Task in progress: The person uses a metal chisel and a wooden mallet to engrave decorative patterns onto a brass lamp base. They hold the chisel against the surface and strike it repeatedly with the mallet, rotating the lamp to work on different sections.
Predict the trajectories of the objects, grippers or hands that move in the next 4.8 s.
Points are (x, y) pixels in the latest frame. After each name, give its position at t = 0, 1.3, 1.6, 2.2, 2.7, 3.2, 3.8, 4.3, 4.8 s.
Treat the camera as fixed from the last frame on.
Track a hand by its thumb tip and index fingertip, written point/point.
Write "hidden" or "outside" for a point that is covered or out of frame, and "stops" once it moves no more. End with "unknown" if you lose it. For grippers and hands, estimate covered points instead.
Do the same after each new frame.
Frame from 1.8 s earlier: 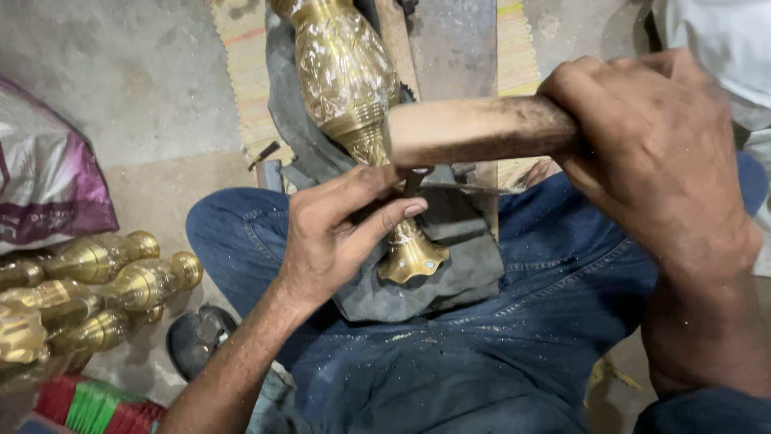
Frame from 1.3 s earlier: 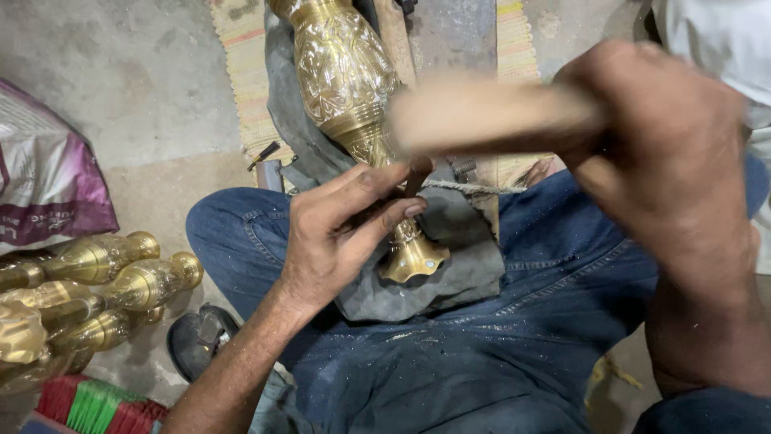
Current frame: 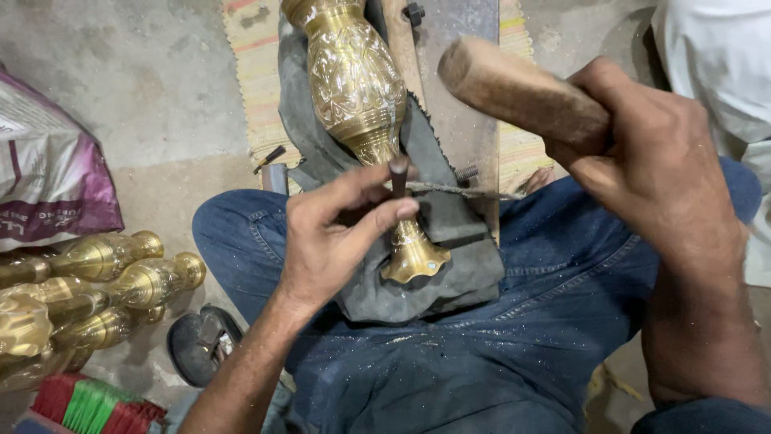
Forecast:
wooden mallet stick: (542, 102) (513, 127) (486, 114) (486, 123) (479, 114) (407, 64) (429, 5) (467, 32) (520, 97)
small metal chisel: (399, 182) (395, 193) (397, 189) (401, 194) (401, 191) (339, 183) (306, 219) (423, 178) (418, 168)
left hand: (411, 209)/(404, 164) (406, 215)/(393, 178) (410, 216)/(399, 186) (410, 216)/(399, 181) (412, 217)/(401, 188) (361, 201)/(355, 173) (318, 223)/(307, 197) (430, 211)/(416, 166) (423, 205)/(409, 162)
right hand: (552, 138)/(569, 100) (547, 123)/(554, 91) (524, 109)/(529, 71) (515, 122)/(530, 74) (511, 113)/(526, 82) (445, 117)/(463, 22) (415, 101)/outside (437, 103)/(460, 9) (522, 124)/(530, 78)

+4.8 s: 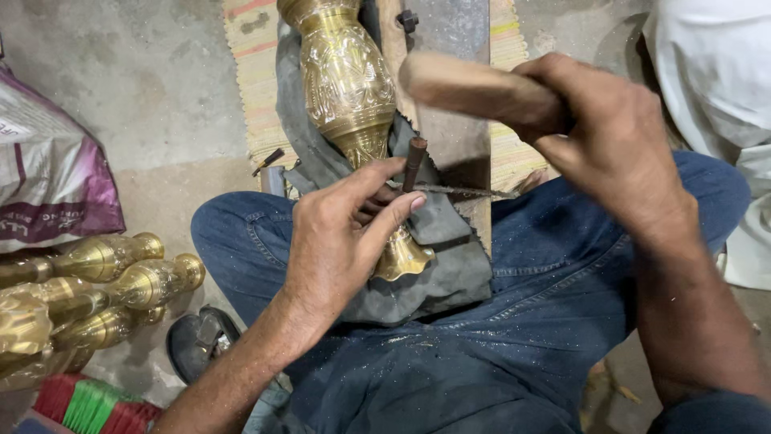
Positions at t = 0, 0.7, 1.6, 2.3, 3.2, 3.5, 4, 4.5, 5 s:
wooden mallet stick: (512, 99) (504, 103) (486, 115) (474, 117) (440, 116) (361, 15) (418, 17) (449, 102) (472, 123)
small metal chisel: (412, 169) (411, 169) (408, 175) (402, 183) (375, 191) (297, 211) (357, 196) (397, 186) (395, 187)
left hand: (417, 206)/(403, 163) (417, 204)/(400, 167) (415, 209)/(395, 182) (412, 213)/(392, 185) (389, 207)/(375, 181) (316, 211)/(301, 193) (378, 217)/(363, 187) (409, 211)/(389, 178) (407, 212)/(389, 182)
right hand: (515, 126)/(521, 80) (517, 134)/(511, 88) (510, 122)/(526, 84) (502, 123)/(510, 81) (466, 117)/(477, 66) (376, 108)/outside (409, 92)/outside (486, 130)/(469, 68) (498, 121)/(505, 85)

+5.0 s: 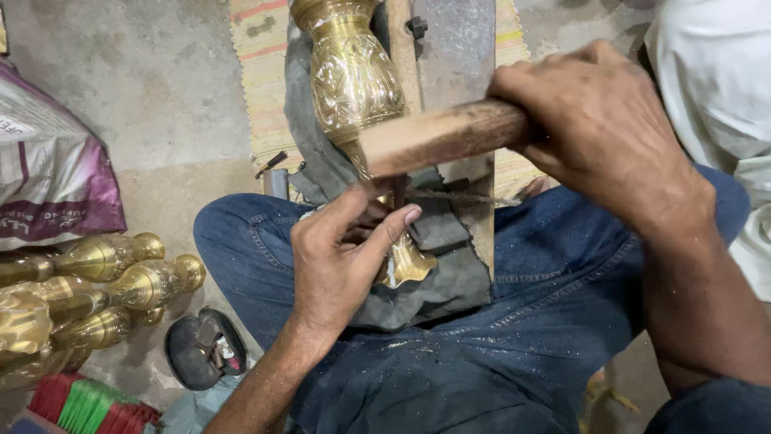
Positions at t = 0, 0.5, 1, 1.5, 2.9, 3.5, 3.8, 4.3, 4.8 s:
wooden mallet stick: (476, 130) (470, 120) (479, 77) (411, 47) (354, 20) (421, 20) (416, 55) (426, 44) (427, 108)
small metal chisel: (399, 192) (402, 185) (403, 184) (326, 188) (381, 196) stops
engraved brass lamp base: (364, 130) (364, 130) (364, 130) (366, 131) (382, 127) stops
left hand: (410, 217)/(393, 187) (410, 215)/(389, 185) (412, 216)/(393, 185) (353, 198)/(341, 169) (399, 212)/(374, 176) (398, 211)/(369, 181) (397, 212)/(372, 187) stops
right hand: (502, 128)/(510, 93) (502, 136)/(502, 97) (480, 132)/(499, 91) (409, 122)/(426, 15) (389, 81)/outside (458, 66)/(475, 22) (472, 90)/(467, 39) (486, 89)/(477, 37) (476, 96)/(467, 44)

